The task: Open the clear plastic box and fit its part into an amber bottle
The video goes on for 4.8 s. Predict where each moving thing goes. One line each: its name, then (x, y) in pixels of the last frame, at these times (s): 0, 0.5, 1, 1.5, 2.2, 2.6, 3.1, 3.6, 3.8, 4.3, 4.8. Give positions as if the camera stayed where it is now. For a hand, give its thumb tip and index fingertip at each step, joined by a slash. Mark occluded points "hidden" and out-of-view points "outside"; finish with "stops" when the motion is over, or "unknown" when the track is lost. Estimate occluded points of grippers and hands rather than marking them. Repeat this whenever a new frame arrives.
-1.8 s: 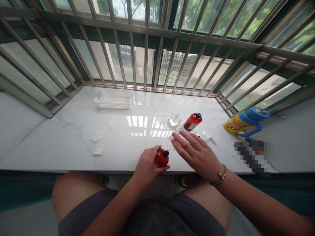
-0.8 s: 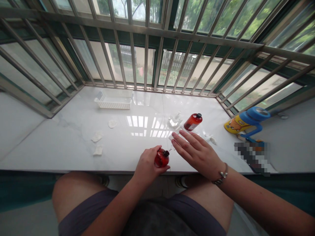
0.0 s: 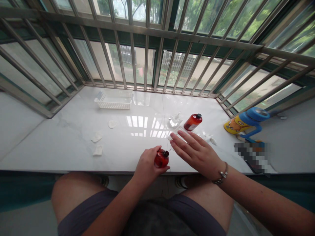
amber bottle: (161, 159) (161, 158) (162, 158) (161, 158) (156, 151) (168, 131) (171, 131) stops
clear square plastic container: (173, 140) (173, 140) (170, 143) (170, 146) (190, 146) (193, 144) stops
white pump top: (207, 136) (207, 136) (207, 136) (207, 136) (207, 136) (207, 136) (208, 139) (210, 137) (205, 137) (199, 140) (197, 140)
left hand: (167, 168)/(162, 147) (167, 168)/(161, 147) (167, 168)/(161, 147) (167, 168)/(160, 147) (164, 158)/(156, 142) (176, 136)/(167, 123) (179, 137)/(171, 124) (185, 152)/(186, 143) (193, 167)/(197, 149) (189, 165)/(198, 147) (189, 166)/(197, 147)
right hand: (180, 149)/(170, 145) (180, 150)/(170, 145) (177, 152)/(167, 147) (177, 152)/(166, 143) (187, 148)/(197, 140) (200, 146)/(202, 138) (209, 140)/(204, 138) (209, 139)/(211, 135) (204, 140)/(205, 136) (197, 141)/(198, 138) (205, 149)/(209, 138)

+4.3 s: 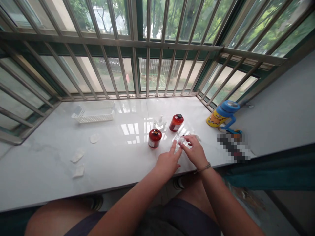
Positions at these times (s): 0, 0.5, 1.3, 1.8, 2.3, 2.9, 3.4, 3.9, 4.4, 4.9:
clear square plastic container: (178, 146) (178, 145) (178, 145) (178, 145) (177, 145) (176, 144) (180, 138) stops
white pump top: (182, 141) (181, 140) (181, 140) (181, 141) (180, 140) (180, 139) (183, 133) (182, 133) stops
black bottle cap: (184, 137) (184, 137) (184, 137) (184, 137) (184, 137) (184, 137) (193, 136) (179, 134) (160, 131) (156, 132)
left hand: (178, 168)/(183, 148) (178, 168)/(182, 148) (177, 166)/(181, 148) (177, 165)/(182, 147) (176, 164)/(182, 147) (178, 160)/(183, 146) (182, 152)/(185, 139) (175, 155)/(176, 148) (157, 156)/(160, 136) (157, 158)/(159, 138)
right hand: (180, 142)/(182, 138) (189, 148)/(192, 136) (187, 149)/(192, 137) (184, 146)/(191, 137) (179, 142)/(187, 137) (188, 138)/(188, 135) (191, 138)/(195, 133) (178, 137)/(182, 128) (161, 134)/(157, 125) (156, 135)/(154, 124)

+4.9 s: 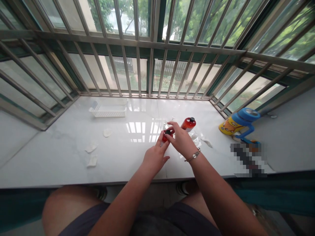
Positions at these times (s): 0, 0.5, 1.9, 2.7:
left hand: (166, 158)/(169, 139) (165, 157)/(170, 139) (165, 157)/(171, 137) (167, 149)/(169, 136)
right hand: (168, 135)/(167, 124) (170, 139)/(176, 126) (168, 142)/(175, 130) (175, 160)/(176, 149)

